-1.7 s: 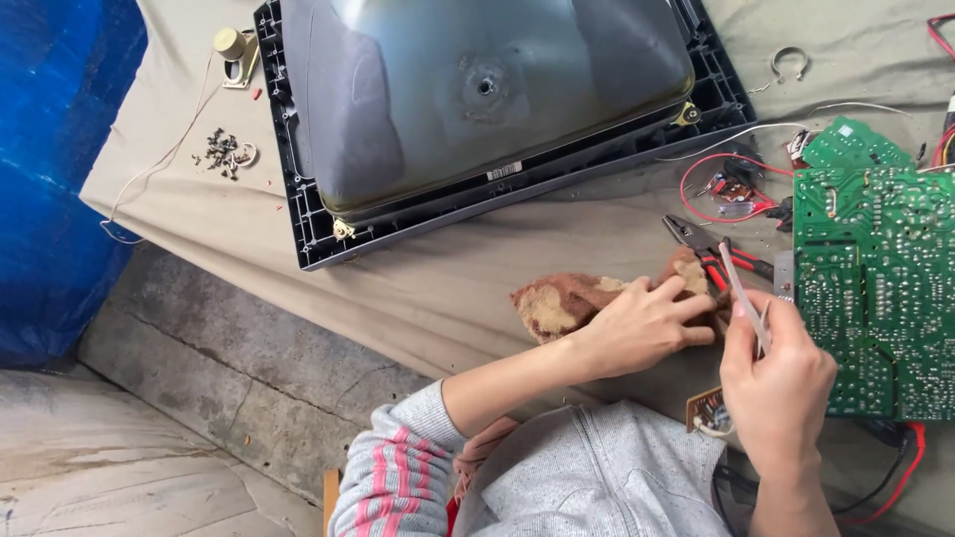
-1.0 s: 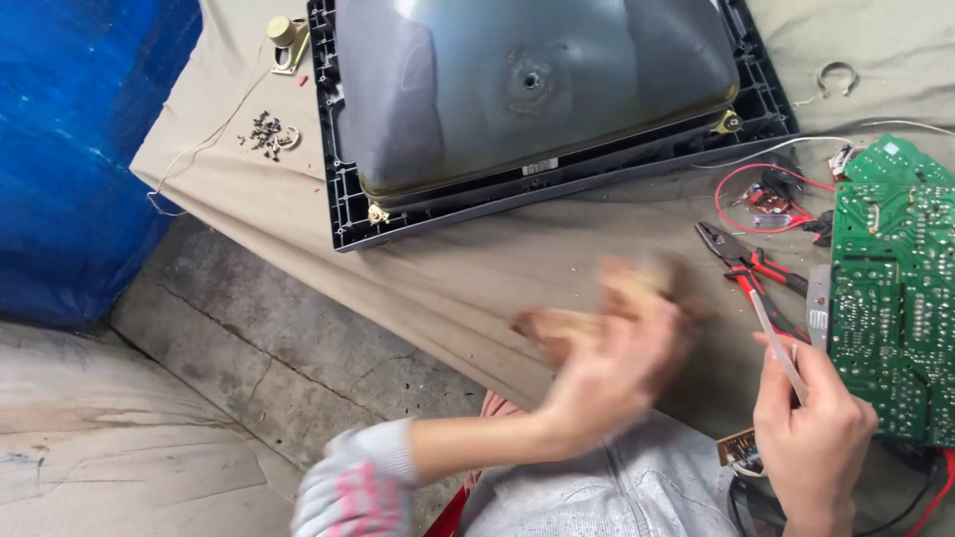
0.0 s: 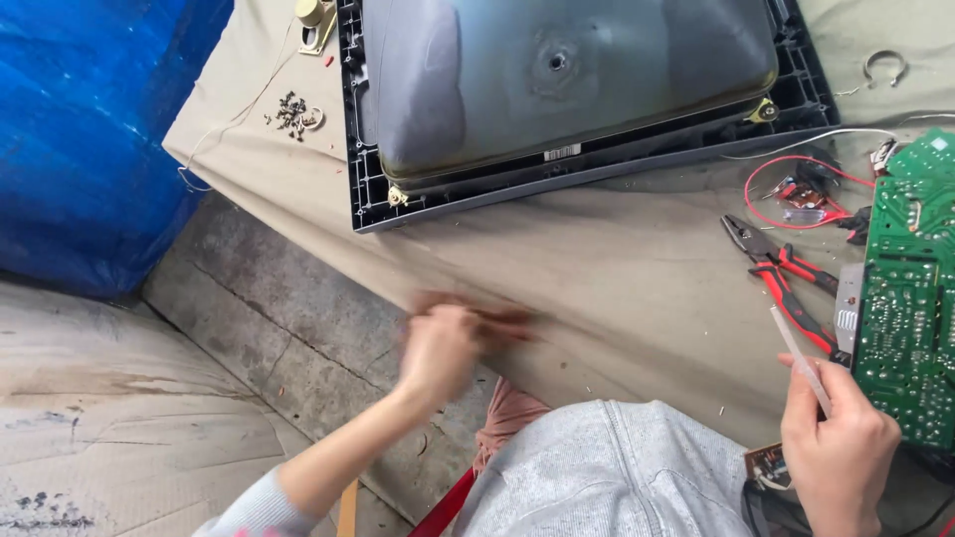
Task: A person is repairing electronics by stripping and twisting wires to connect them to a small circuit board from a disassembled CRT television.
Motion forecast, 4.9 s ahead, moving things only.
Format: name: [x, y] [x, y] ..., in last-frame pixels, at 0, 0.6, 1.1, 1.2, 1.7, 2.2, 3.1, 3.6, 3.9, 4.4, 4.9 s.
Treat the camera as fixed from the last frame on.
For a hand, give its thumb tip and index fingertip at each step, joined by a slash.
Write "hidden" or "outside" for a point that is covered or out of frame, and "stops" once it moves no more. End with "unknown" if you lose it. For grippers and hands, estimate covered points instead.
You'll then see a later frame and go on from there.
brown rag with cream spots: [480, 321] [550, 222] [537, 227] stops
small brown circuit board with grey ribbon wires: [768, 467] [755, 492] [719, 398] [720, 385] [622, 258] [657, 279] [624, 326] [638, 355] [631, 356] [628, 359] [655, 330]
left hand: [461, 347]/[458, 339] [568, 253]/[585, 230] [623, 255]/[672, 221] [682, 300]/[726, 242] [670, 260]/[648, 196] [638, 236]/[671, 222] [634, 249]/[638, 256] [657, 297]/[656, 297] [659, 307]/[661, 300] [664, 315]/[669, 307] [669, 290]/[673, 287]
right hand: [805, 369]/[788, 362] [793, 377]/[733, 398] [797, 323]/[725, 357] [795, 305]/[715, 333] [738, 249]/[761, 196] [732, 270]/[723, 266] [654, 281]/[647, 270] [683, 282]/[678, 278] [687, 289]/[678, 291] [779, 257]/[769, 259] [683, 273]/[679, 265]

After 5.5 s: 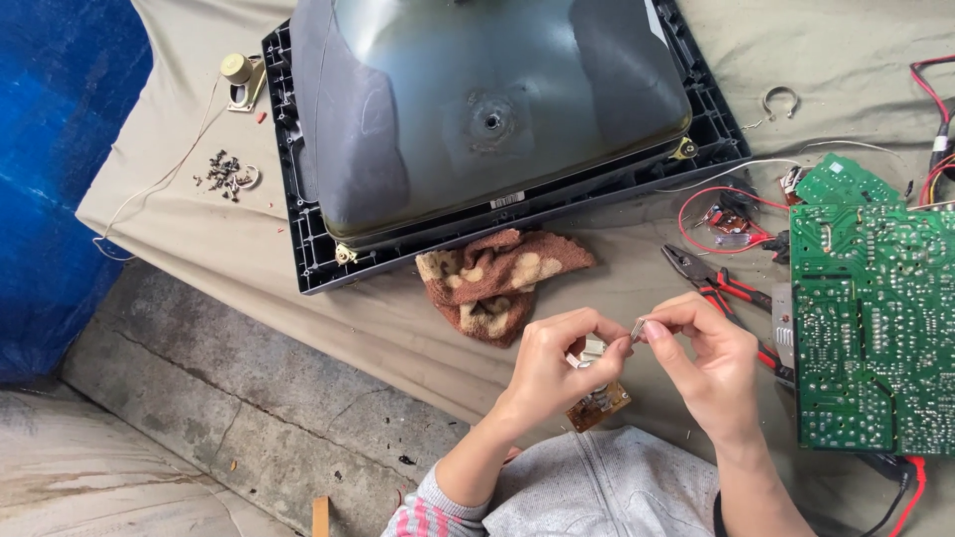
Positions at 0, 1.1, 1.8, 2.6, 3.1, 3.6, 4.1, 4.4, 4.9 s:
left hand: [624, 342]/[626, 345] [621, 340]/[621, 349] [634, 351]/[629, 345] [629, 341]/[625, 344] [643, 351]/[636, 349] [643, 357]/[644, 350] [646, 358]/[644, 354] [644, 356]/[644, 349] [644, 353]/[640, 344]
right hand: [649, 325]/[642, 327] [649, 337]/[655, 335] [657, 346]/[663, 340] [645, 349]/[650, 354] [650, 343]/[646, 341] [654, 343]/[651, 341] [654, 338]/[650, 338] stops

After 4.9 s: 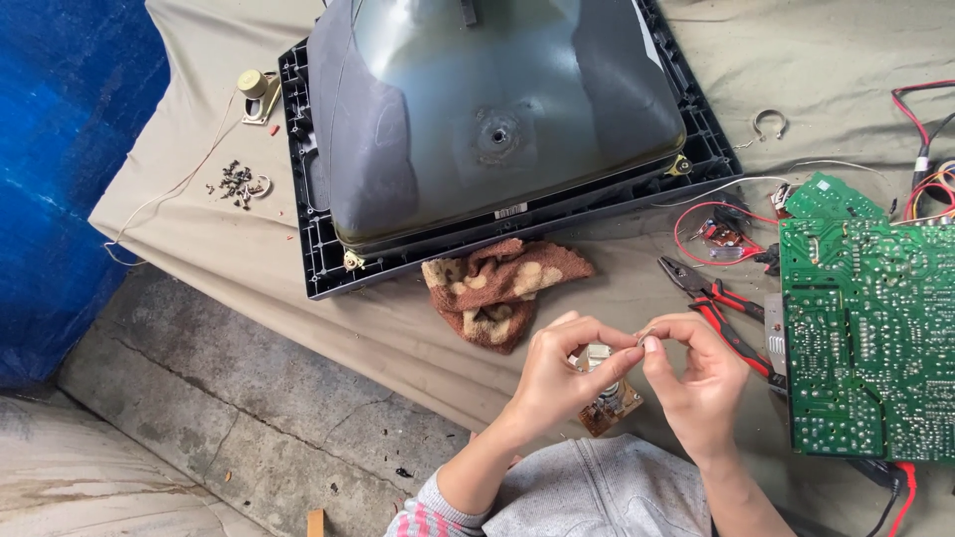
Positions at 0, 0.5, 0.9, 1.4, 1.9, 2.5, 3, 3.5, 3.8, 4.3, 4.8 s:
small brown circuit board with grey ribbon wires: [607, 403] [589, 392] [588, 392] [594, 387] stops
left hand: [641, 356]/[637, 348] [621, 340]/[619, 343] [621, 345]/[620, 347] [616, 341]/[613, 348] [613, 339]/[618, 351] [615, 340]/[618, 355] [614, 345]/[618, 354] [619, 349]/[621, 355] [622, 352]/[623, 358] [626, 348]/[629, 363] [619, 337]/[621, 354]
right hand: [650, 339]/[647, 338] [635, 348]/[637, 350] [635, 348]/[639, 353] [632, 348]/[629, 351] [629, 353]/[628, 360] [631, 356]/[629, 340] [629, 361]/[627, 349] [631, 363]/[636, 353] [634, 364]/[637, 355] [641, 351]/[644, 357] [643, 353]/[648, 356]

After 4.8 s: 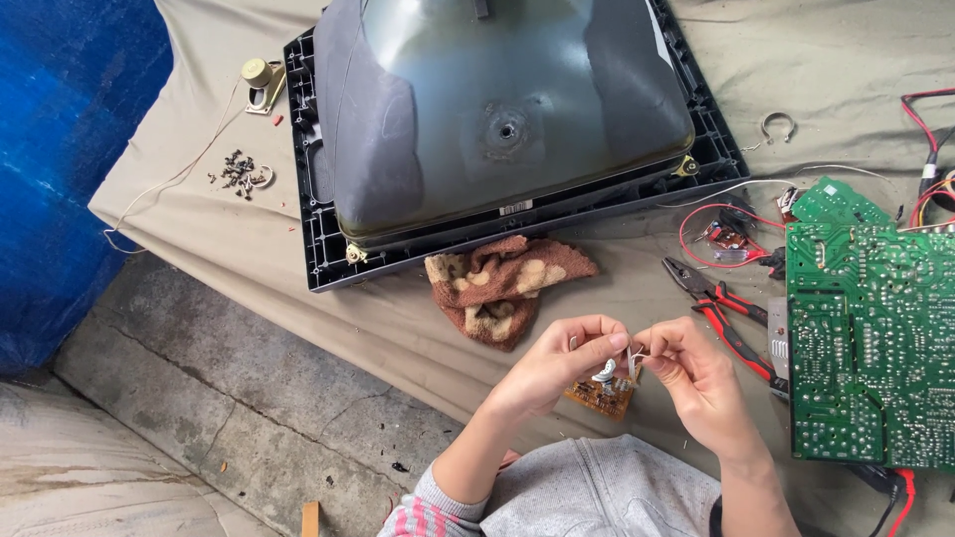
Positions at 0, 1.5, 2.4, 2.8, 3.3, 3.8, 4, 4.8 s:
left hand: [625, 337]/[626, 354] [627, 345]/[633, 351] [631, 366]/[625, 375] [632, 366]/[623, 375] [631, 362]/[624, 369] [631, 348]/[628, 360] [629, 346]/[631, 356] [624, 340]/[628, 348]

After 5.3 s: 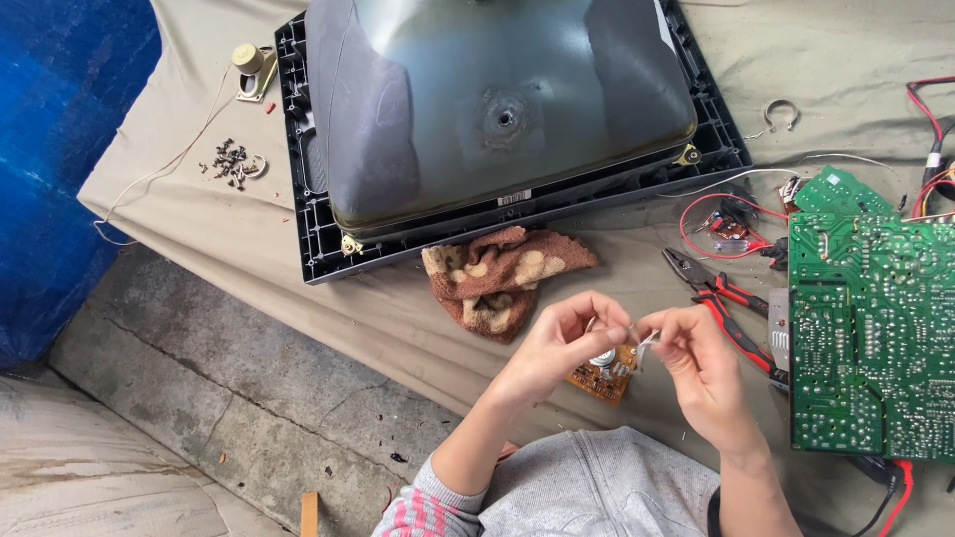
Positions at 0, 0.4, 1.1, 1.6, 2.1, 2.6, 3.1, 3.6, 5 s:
small brown circuit board with grey ribbon wires: [601, 371] [606, 363] [610, 365] [614, 367] [617, 370] [617, 370] [616, 370] [616, 370] [623, 372]
left hand: [622, 332]/[624, 325] [599, 302]/[624, 276] [630, 329]/[626, 308] [628, 332]/[630, 328] [630, 346]/[631, 343] [629, 345]/[633, 338] [626, 342]/[632, 340] [625, 337]/[629, 341] [617, 342]/[625, 341]
right hand: [662, 338]/[663, 345] [733, 304]/[740, 309] [667, 320]/[676, 319] [662, 310]/[664, 302] [649, 327]/[655, 326] [653, 325]/[659, 329] [651, 327]/[656, 326] [648, 327]/[656, 329] [647, 332]/[649, 334]

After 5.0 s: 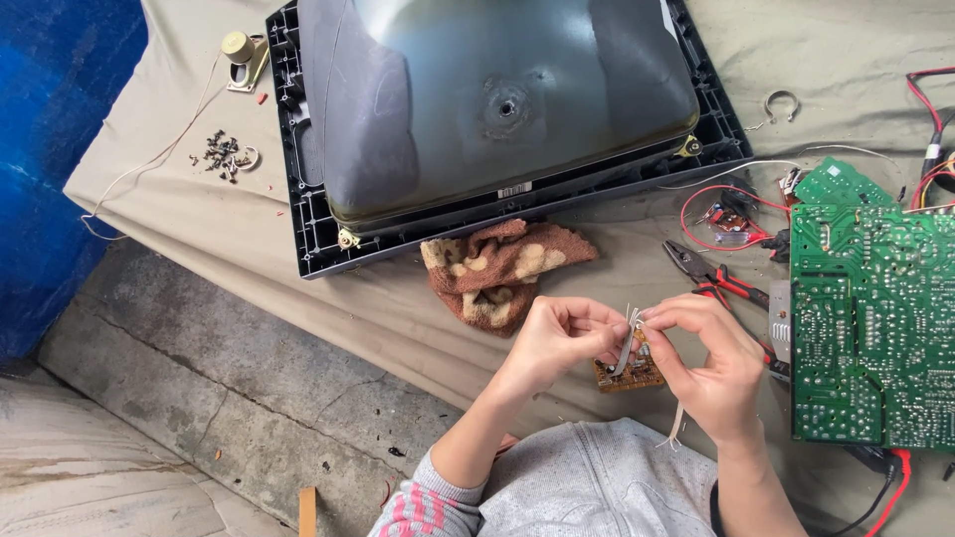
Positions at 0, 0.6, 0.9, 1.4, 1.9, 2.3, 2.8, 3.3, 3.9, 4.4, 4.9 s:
left hand: [621, 335]/[629, 334] [626, 342]/[629, 336] [627, 341]/[630, 335] [628, 339]/[628, 333] [629, 351]/[632, 336] [624, 346]/[626, 333] [621, 343]/[623, 330] [619, 348]/[622, 335] [628, 346]/[626, 341] [617, 353]/[627, 346] [627, 354]/[629, 350]
right hand: [652, 325]/[655, 327] [643, 327]/[648, 338] [647, 325]/[647, 336] [648, 328]/[652, 341] [652, 332]/[655, 345] [649, 326]/[647, 340] [650, 326]/[646, 341] [644, 332]/[648, 339] [678, 337]/[670, 334] [655, 335]/[659, 331] [654, 336]/[658, 332]

